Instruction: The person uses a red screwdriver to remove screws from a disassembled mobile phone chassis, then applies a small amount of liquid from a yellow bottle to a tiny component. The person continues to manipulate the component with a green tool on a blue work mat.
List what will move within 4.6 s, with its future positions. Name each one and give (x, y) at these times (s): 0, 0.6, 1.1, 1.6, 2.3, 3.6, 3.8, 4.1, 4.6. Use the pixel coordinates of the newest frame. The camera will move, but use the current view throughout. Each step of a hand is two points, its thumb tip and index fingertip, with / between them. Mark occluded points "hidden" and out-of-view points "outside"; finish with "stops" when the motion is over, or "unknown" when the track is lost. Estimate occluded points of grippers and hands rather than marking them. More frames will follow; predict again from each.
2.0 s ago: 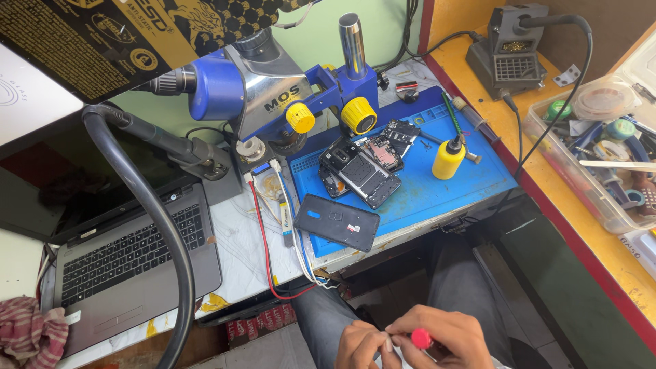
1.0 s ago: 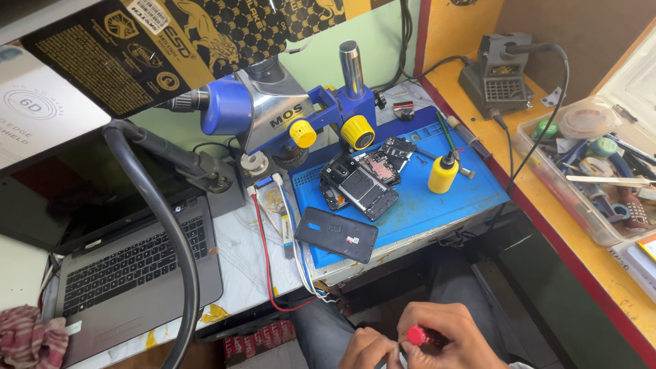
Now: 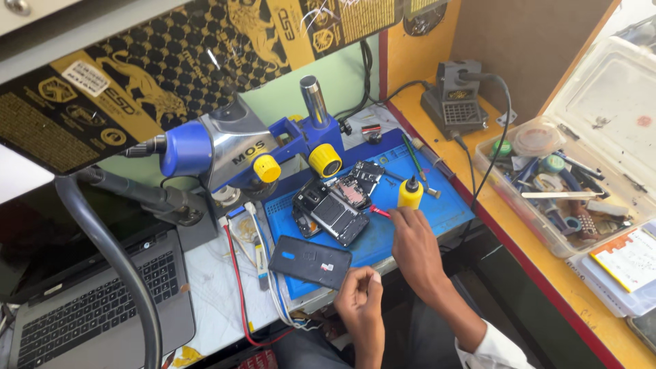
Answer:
yellow squeeze bottle with black nozzle: (410, 195) (403, 192) (433, 244) (432, 244) (431, 244) (423, 240) (427, 241) (431, 221) (400, 188)
tiny phone component: (373, 274) (375, 245) (377, 242) (376, 242) (375, 243) (374, 243) (374, 243) (372, 244) (368, 265)
left hand: (377, 277)/(377, 280) (379, 245)/(379, 246) (380, 242)/(380, 241) (380, 243)/(380, 242) (379, 245)/(380, 243) (377, 246)/(378, 243) (376, 245)/(378, 243) (376, 246)/(376, 244) (370, 266)/(370, 265)
right hand: (400, 232)/(391, 211) (390, 204)/(412, 177) (436, 258)/(426, 226) (439, 258)/(425, 229) (439, 259)/(424, 228) (443, 257)/(419, 223) (438, 258)/(423, 223) (420, 236)/(431, 206) (392, 202)/(405, 174)

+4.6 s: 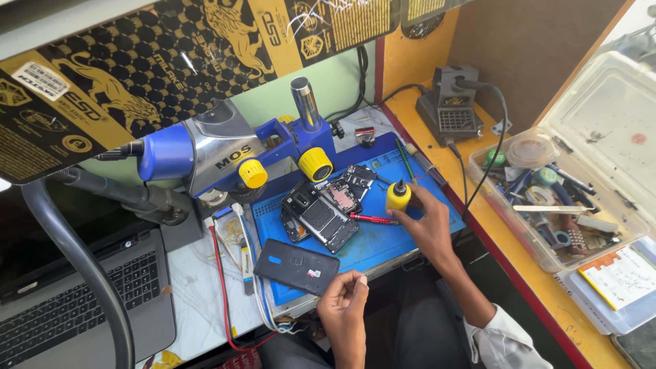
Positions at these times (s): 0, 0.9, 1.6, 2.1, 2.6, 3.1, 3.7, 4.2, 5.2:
tiny phone component: (362, 277) (380, 314) (387, 331) (388, 337) (390, 349) (385, 348) (389, 354) (390, 362) (386, 362)
left hand: (364, 279)/(364, 277) (379, 322)/(376, 317) (384, 327)/(382, 328) (397, 336)/(385, 334) (386, 346)/(380, 341) (384, 348)/(377, 341) (387, 346)/(382, 344) (387, 361)/(381, 357) (391, 358)/(382, 362)
right hand: (388, 212)/(403, 183) (387, 318)/(387, 309) (392, 333)/(394, 329) (392, 338)/(396, 334) (397, 347)/(396, 347) (386, 344)/(391, 336) (390, 354)/(397, 343) (395, 361)/(401, 362) (392, 365)/(396, 359)

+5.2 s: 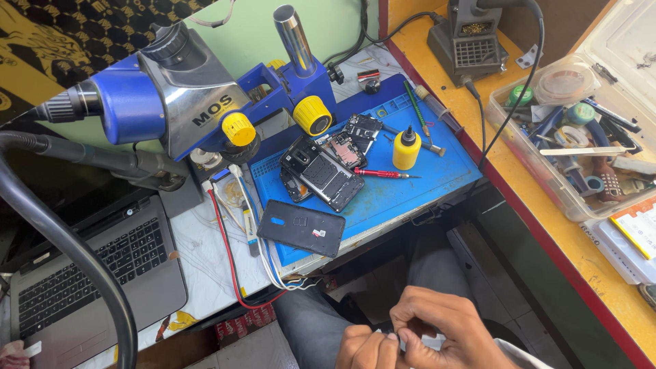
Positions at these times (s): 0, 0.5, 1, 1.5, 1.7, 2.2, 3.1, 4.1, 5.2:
left hand: (400, 328)/(391, 332) (392, 336)/(385, 339) (389, 328)/(387, 334) (397, 332)/(393, 339) (398, 334)/(388, 338) (398, 337)/(390, 337) (404, 336)/(393, 340) (390, 210)/(387, 208) (389, 231)/(383, 216)
right hand: (401, 337)/(406, 330) (402, 341)/(401, 339) (393, 338)/(402, 331) (400, 341)/(412, 339) (403, 347)/(411, 342) (399, 343)/(405, 333) (398, 346)/(415, 341) (435, 169)/(437, 160) (395, 210)/(387, 192)

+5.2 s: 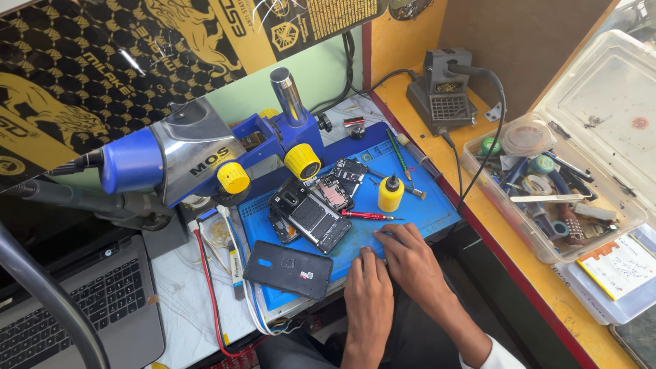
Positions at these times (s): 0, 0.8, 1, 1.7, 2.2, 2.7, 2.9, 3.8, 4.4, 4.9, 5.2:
green-handled precision knife: (399, 155) (399, 155) (399, 155) (399, 155) (394, 156) (410, 142) (453, 182) (419, 235) stops
tiny phone component: hidden (369, 319) (370, 330) hidden hidden hidden hidden (377, 230) stops
left hand: (379, 270)/(373, 255) (364, 320)/(365, 320) (368, 331)/(367, 331) (382, 331)/(368, 336) (374, 256)/(363, 239) (369, 254)/(370, 233) (370, 257)/(373, 231) stops
right hand: (384, 249)/(376, 233) (377, 327)/(373, 316) (375, 337)/(375, 325) (412, 254)/(413, 254) (408, 182)/(409, 174) (418, 175)/(424, 166) (438, 203)/(444, 200) (407, 245)/(402, 237) stops

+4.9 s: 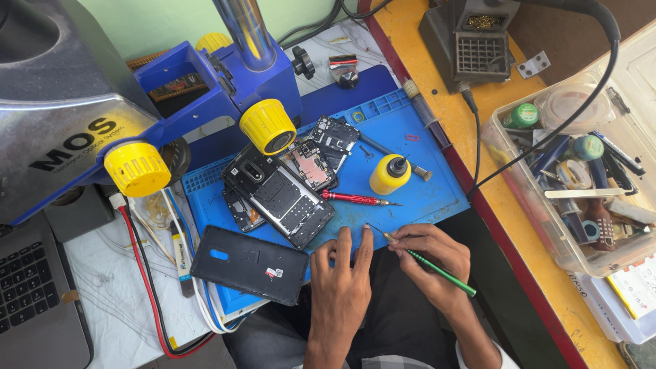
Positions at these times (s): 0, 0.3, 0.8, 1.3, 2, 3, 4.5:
green-handled precision knife: (429, 264) (432, 258) (431, 258) (430, 259) (431, 252) (443, 255) (445, 251)
left hand: (360, 258)/(366, 231) (358, 258)/(365, 230) (358, 258)/(365, 229) (359, 258)/(365, 229) (358, 258)/(365, 229) (375, 219)/(369, 217) (366, 234)/(370, 218)

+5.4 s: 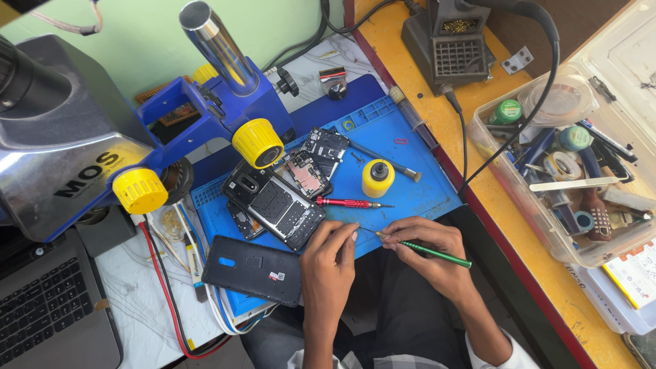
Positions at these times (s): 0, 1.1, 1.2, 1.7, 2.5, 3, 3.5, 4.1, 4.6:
green-handled precision knife: (423, 249) (454, 270) (456, 274) (458, 357) outside outside outside outside outside
tiny phone component: (358, 230) hidden hidden hidden outside outside stops
left hand: (354, 235)/(355, 224) (367, 240)/(364, 231) (365, 240)/(364, 232) (370, 325)/(372, 331) outside outside outside outside outside
right hand: (396, 246)/(388, 238) (421, 261)/(419, 254) (424, 266)/(421, 259) (423, 342)/(412, 326) outside outside outside outside outside

